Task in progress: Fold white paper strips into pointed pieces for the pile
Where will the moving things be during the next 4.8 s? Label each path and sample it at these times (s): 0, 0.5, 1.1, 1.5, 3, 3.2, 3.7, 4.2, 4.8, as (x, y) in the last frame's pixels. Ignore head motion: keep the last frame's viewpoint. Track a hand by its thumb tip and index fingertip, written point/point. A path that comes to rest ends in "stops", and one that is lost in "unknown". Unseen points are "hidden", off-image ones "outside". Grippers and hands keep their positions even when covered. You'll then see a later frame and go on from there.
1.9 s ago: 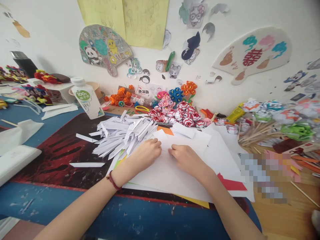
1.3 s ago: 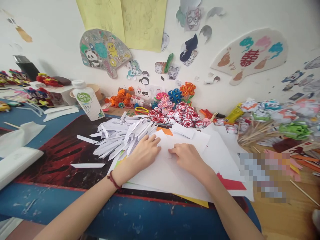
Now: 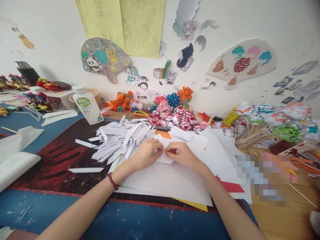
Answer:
white paper strip: (165, 156) (165, 152) (167, 145) (165, 137) (164, 151) stops
left hand: (161, 151)/(162, 154) (158, 148)/(159, 152) (152, 141)/(153, 144) (164, 148)/(162, 151) (158, 150)/(158, 152) (159, 152)/(157, 154) stops
right hand: (167, 152)/(166, 156) (173, 151)/(173, 154) (178, 146)/(178, 149) (172, 144)/(171, 145) (170, 150)/(167, 152) (170, 150)/(166, 150) (166, 153)/(162, 147) (167, 150)/(165, 154) (168, 150)/(166, 150)

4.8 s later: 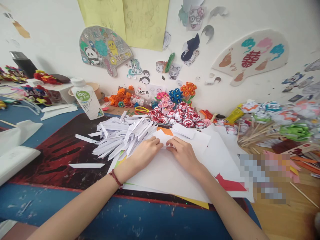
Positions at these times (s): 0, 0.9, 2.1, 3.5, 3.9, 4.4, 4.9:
right hand: (170, 147)/(167, 147) (170, 146)/(169, 149) (172, 150)/(170, 153) (177, 153)/(169, 150) stops

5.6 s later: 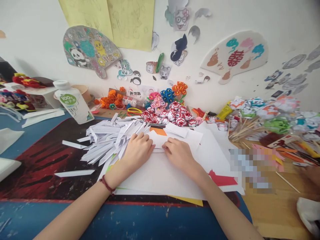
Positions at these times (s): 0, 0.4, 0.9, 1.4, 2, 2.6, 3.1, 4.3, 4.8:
left hand: (153, 146)/(149, 148) (155, 147)/(152, 147) (156, 146)/(154, 149) (153, 146)/(152, 149) (151, 145)/(151, 151) (152, 144)/(151, 150) (155, 149)/(156, 152) (149, 156)/(149, 158) (147, 155)/(149, 158)
right hand: (167, 148)/(164, 150) (159, 150)/(160, 147) (159, 148)/(159, 149) (162, 148)/(162, 151) (166, 146)/(166, 150) (167, 142)/(166, 147) (161, 150)/(161, 151) (168, 150)/(165, 154) (161, 151)/(164, 153)

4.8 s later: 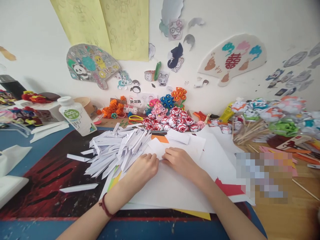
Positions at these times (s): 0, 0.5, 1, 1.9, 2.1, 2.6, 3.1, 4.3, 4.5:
white paper strip: (161, 160) (160, 157) (163, 159) (161, 156) (162, 157) (163, 157) (166, 156) hidden hidden
left hand: (150, 165)/(152, 168) (150, 161)/(153, 164) (151, 164)/(154, 170) (154, 161)/(155, 165) (156, 161)/(156, 166) (154, 160)/(155, 166) (159, 160)/(155, 168) (133, 143)/(134, 145) (137, 146)/(138, 148)
right hand: (164, 160)/(167, 163) (165, 157)/(165, 161) (170, 154)/(170, 159) (168, 156)/(168, 160) (167, 157)/(167, 162) (170, 153)/(169, 158) (175, 148)/(174, 155) (179, 141)/(179, 135) (181, 140)/(179, 136)

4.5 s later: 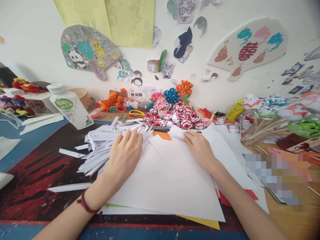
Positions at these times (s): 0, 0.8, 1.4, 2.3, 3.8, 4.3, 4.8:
white paper strip: (180, 134) (169, 147) (164, 149) (165, 148) (167, 146) (162, 138) (161, 146)
left hand: (138, 142)/(138, 144) (160, 162)/(163, 155) (159, 163)/(163, 155) (153, 152)/(151, 160) (160, 156)/(166, 147) (161, 132)/(162, 141) (160, 139)/(158, 147)
right hand: (185, 137)/(183, 134) (178, 144)/(175, 142) (171, 150)/(173, 153) (169, 149)/(168, 152) (169, 144)/(166, 153) (164, 136)/(163, 145) (165, 142)/(166, 151)

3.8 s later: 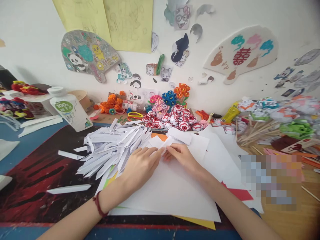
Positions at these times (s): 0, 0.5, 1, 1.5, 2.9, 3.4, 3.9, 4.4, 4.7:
white paper strip: (165, 147) (160, 139) (160, 148) (159, 149) (158, 155) (158, 155) (159, 155) stops
left hand: (158, 157)/(164, 149) (159, 133)/(160, 142) (158, 141)/(156, 148) (158, 142)/(156, 149) (160, 139)/(158, 143) (158, 139)/(157, 143) (159, 140)/(157, 145) stops
right hand: (167, 145)/(164, 154) (161, 137)/(161, 146) (163, 143)/(164, 152) (162, 144)/(164, 155) (160, 150)/(164, 158) (160, 150)/(164, 159) (161, 150)/(164, 159) (162, 151)/(166, 160) (161, 151)/(167, 160)

